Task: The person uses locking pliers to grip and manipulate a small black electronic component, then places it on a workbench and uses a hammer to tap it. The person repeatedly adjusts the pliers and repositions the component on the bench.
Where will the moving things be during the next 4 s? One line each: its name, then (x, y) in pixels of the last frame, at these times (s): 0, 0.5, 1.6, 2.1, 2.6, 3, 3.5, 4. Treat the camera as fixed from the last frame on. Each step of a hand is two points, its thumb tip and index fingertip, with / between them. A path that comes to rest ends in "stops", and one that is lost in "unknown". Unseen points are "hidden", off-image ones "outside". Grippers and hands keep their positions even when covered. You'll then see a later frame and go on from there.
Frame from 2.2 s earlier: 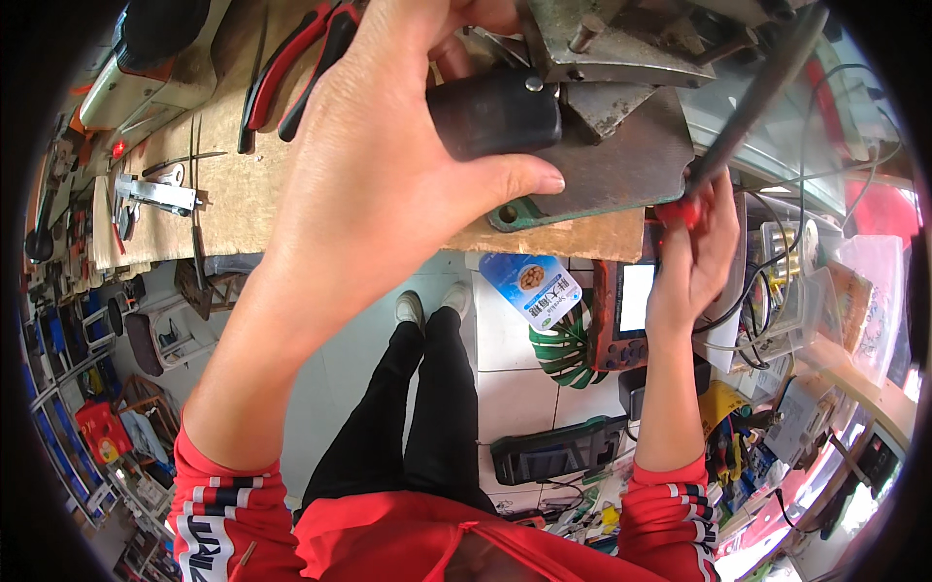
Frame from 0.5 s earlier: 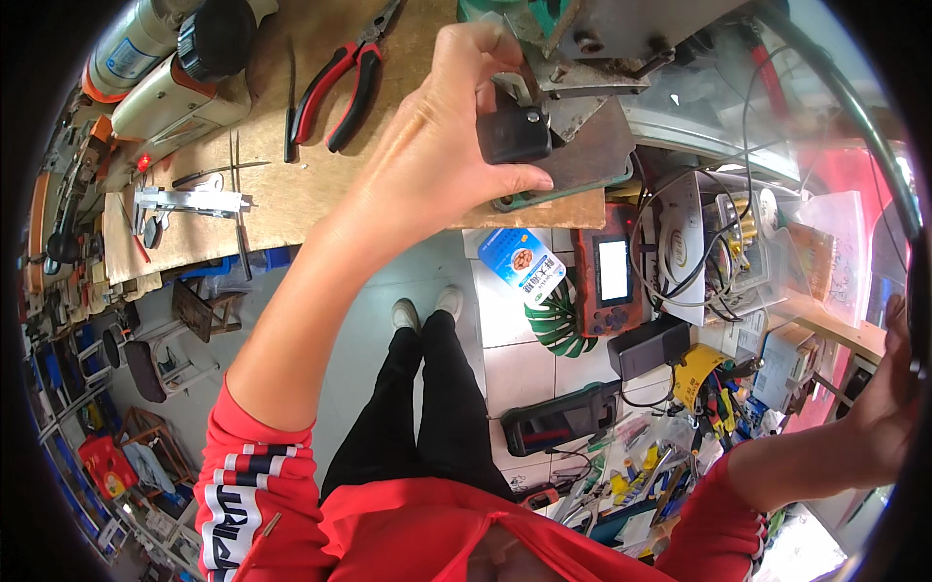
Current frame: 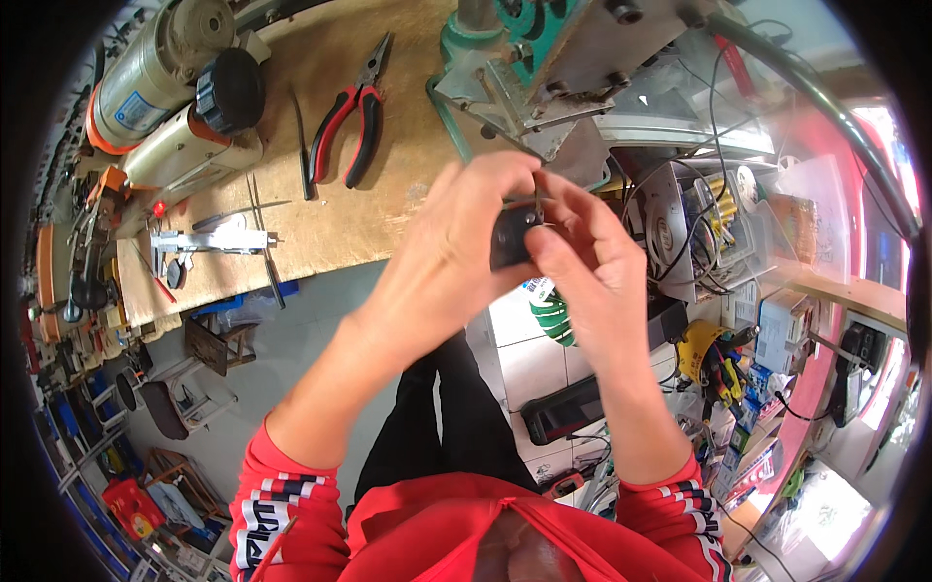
black flip car key fob: (514, 236) (485, 239) (451, 204) (450, 202) (480, 203) (440, 164) (443, 167) (452, 164)
left hand: (528, 259)/(525, 177) (502, 268)/(500, 163) (483, 214)/(438, 161) (481, 193)/(423, 161) (510, 216)/(464, 139) (455, 187)/(449, 105) (464, 205)/(456, 118) (481, 187)/(451, 107)
right hand: (536, 246)/(542, 183) (522, 225)/(514, 183) (571, 154)/(593, 140) (552, 190)/(606, 110) (536, 205)/(604, 138) (541, 181)/(589, 115) (546, 179)/(589, 118) (531, 164)/(590, 117)

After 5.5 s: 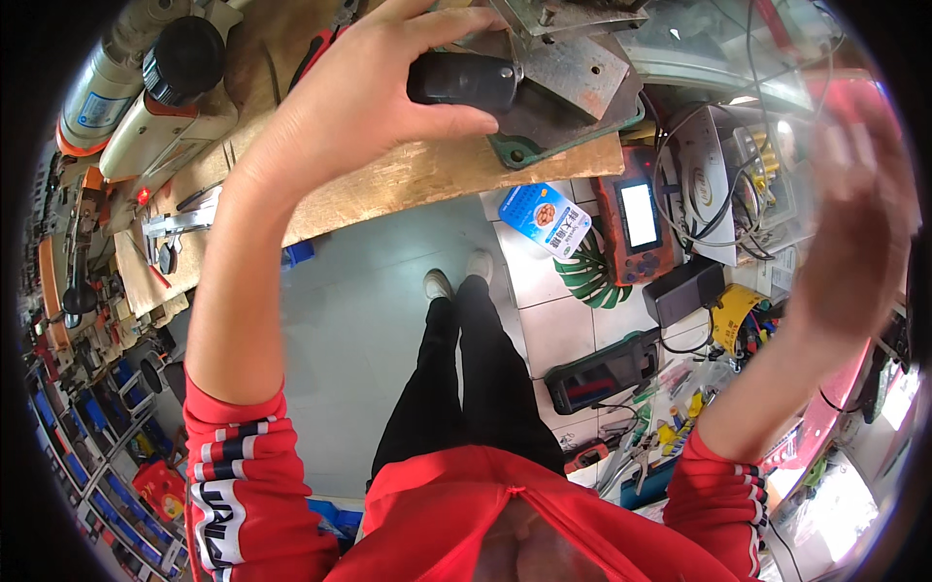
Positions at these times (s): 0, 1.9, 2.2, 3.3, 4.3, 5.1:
black flip car key fob: (463, 81) (477, 74) (487, 87) (486, 82) (488, 88) (489, 92)
steel block with holes: (574, 70) (574, 70) (570, 45) (534, 51) stops
hand press lever with red knob: hidden hidden hidden hidden (738, 69) (699, 41)
left hand: (480, 137)/(476, 27) (500, 119)/(471, 14) (521, 124)/(505, 15) (515, 119)/(468, 24) (525, 113)/(466, 23) (510, 117)/(472, 18)
right hand: (868, 167)/(866, 112) (706, 77)/(705, 27) (580, 67)/(592, 17) unknown

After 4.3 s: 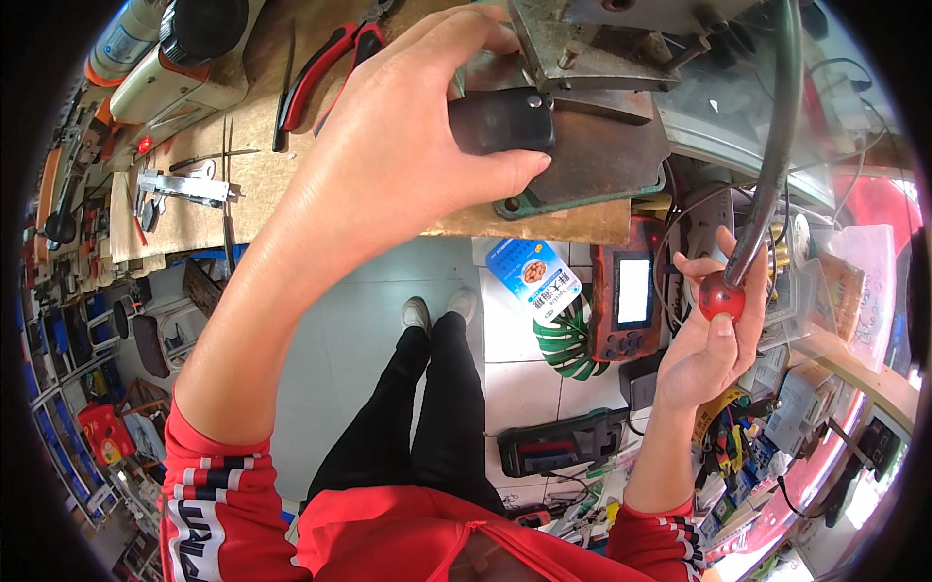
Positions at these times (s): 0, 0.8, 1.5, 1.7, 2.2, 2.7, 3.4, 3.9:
black flip car key fob: (501, 121) (501, 126) (488, 130) (490, 130) (449, 151) (438, 214) (468, 176) (472, 170)
steel block with holes: (597, 105) (597, 105) (597, 105) (597, 105) (597, 105) (584, 160) (599, 123) (592, 107)
hand press lever with red knob: (775, 153) (738, 117) (735, 120) (808, 193) hidden hidden hidden hidden
left hand: (534, 157)/(496, 45) (518, 158)/(503, 41) (507, 160)/(498, 30) (513, 163)/(492, 30) (464, 180)/(458, 64) (461, 265)/(479, 125) (506, 219)/(476, 90) (527, 194)/(470, 81)
right hand: (727, 318)/(751, 236) (667, 246)/(706, 189) (664, 257)/(698, 201) (756, 372)/(798, 299) (809, 164)/(808, 121) (609, 230)/(642, 155) (637, 156)/(651, 111) (613, 157)/(667, 94)

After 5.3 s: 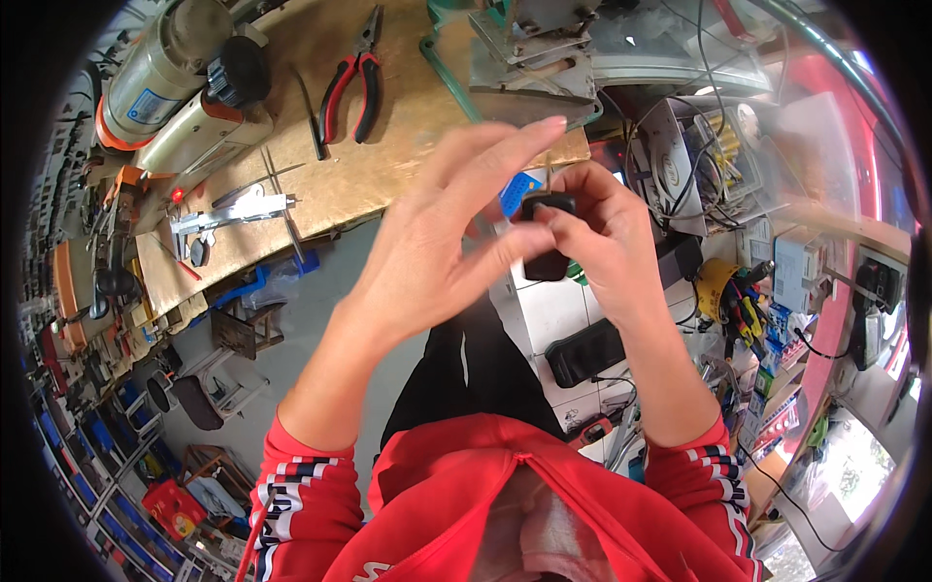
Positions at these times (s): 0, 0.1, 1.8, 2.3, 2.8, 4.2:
black flip car key fob: (546, 237) (551, 244) (499, 114) (484, 115) (545, 467) (676, 525)
steel pin pliers with spring and red handles: (632, 440) (632, 440) (632, 440) (632, 440) (632, 440) (694, 550)
left hand: (538, 248)/(558, 143) (524, 223)/(553, 144) (504, 128)/(498, 79) (492, 135)/(485, 82) (535, 470)/(570, 458) (663, 538)/(686, 520)

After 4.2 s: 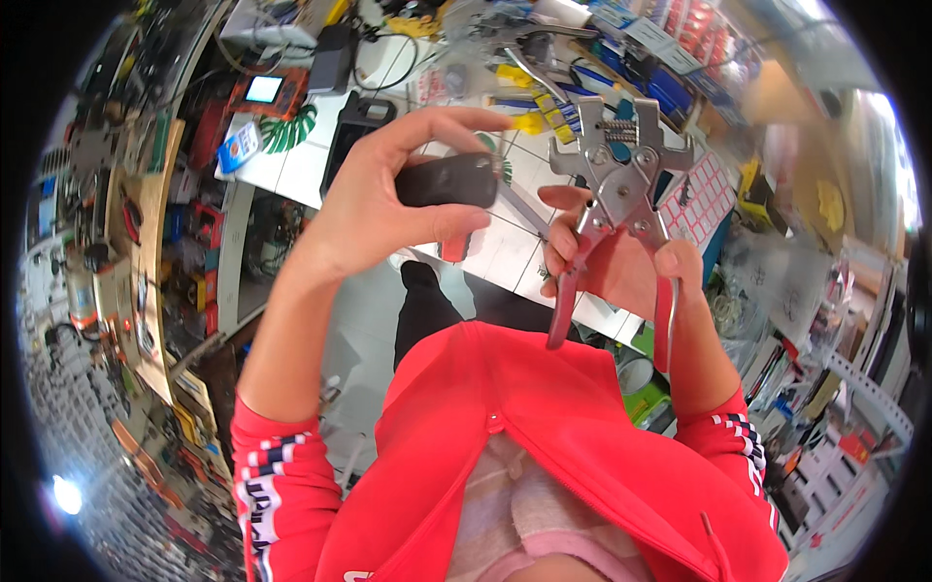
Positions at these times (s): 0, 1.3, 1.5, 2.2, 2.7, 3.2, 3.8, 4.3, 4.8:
black flip car key fob: (449, 182) (338, 278) (334, 282) (361, 262) (322, 283) (326, 286) (334, 290) (322, 298) (319, 302)
steel pin pliers with spring and red handles: (622, 196) (472, 318) (466, 326) (446, 323) (455, 314) (467, 310) (453, 327) stops
left hand: (474, 223)/(478, 161) (353, 334)/(397, 181) (345, 340)/(392, 181) (381, 333)/(449, 161) (322, 354)/(373, 146) (320, 351)/(379, 164) (306, 344)/(402, 170) (335, 381)/(391, 197) (314, 371)/(373, 197)
right hand: (668, 257)/(537, 195) (570, 381)/(508, 329) (564, 391)/(508, 331) (545, 382)/(494, 298) (534, 382)/(510, 282) (540, 377)/(520, 284) (525, 403)/(502, 285) stops

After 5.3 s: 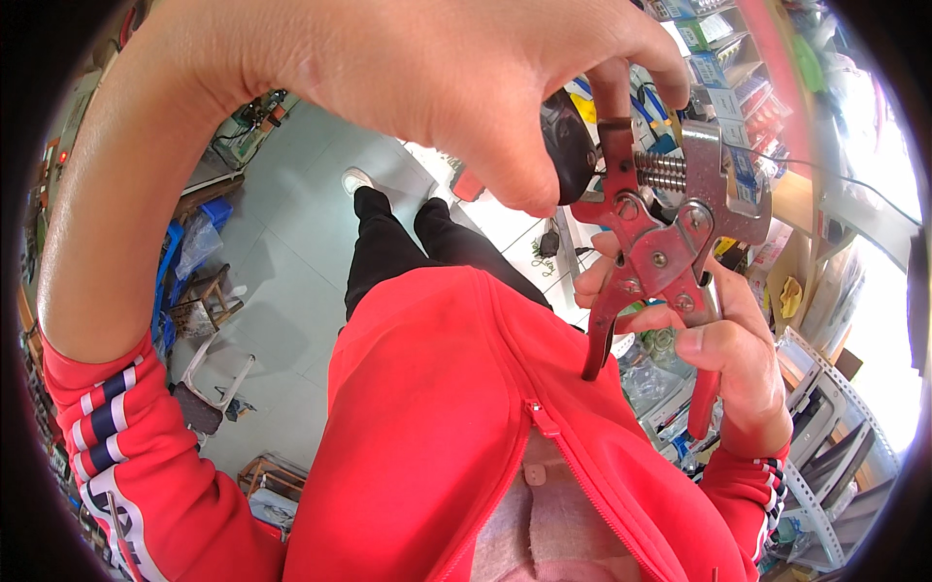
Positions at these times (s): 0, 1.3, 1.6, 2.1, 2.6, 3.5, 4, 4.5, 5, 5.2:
black flip car key fob: (568, 147) (565, 149) (566, 154) (566, 152) (564, 151) (560, 149) (557, 151) (554, 150) (527, 105) (515, 83)
steel pin pliers with spring and red handles: (660, 258) (653, 258) (654, 260) (655, 260) (656, 258) (653, 259) (654, 259) (653, 258) (636, 247) (624, 227)
left hand: (540, 243)/(704, 100) (580, 219)/(694, 144) (579, 220)/(693, 151) (561, 201)/(683, 121) (569, 220)/(682, 130) (546, 216)/(663, 121) (582, 225)/(657, 122) (548, 240)/(682, 121) (526, 167)/(603, 80) (537, 90)/(598, 84)
right hand: (696, 345)/(608, 233) (686, 345)/(608, 244) (681, 338)/(610, 251) (688, 351)/(609, 234) (694, 348)/(612, 233) (678, 342)/(603, 244) (681, 344)/(606, 250) (688, 347)/(607, 239) (661, 319)/(587, 242) (652, 299)/(574, 222)

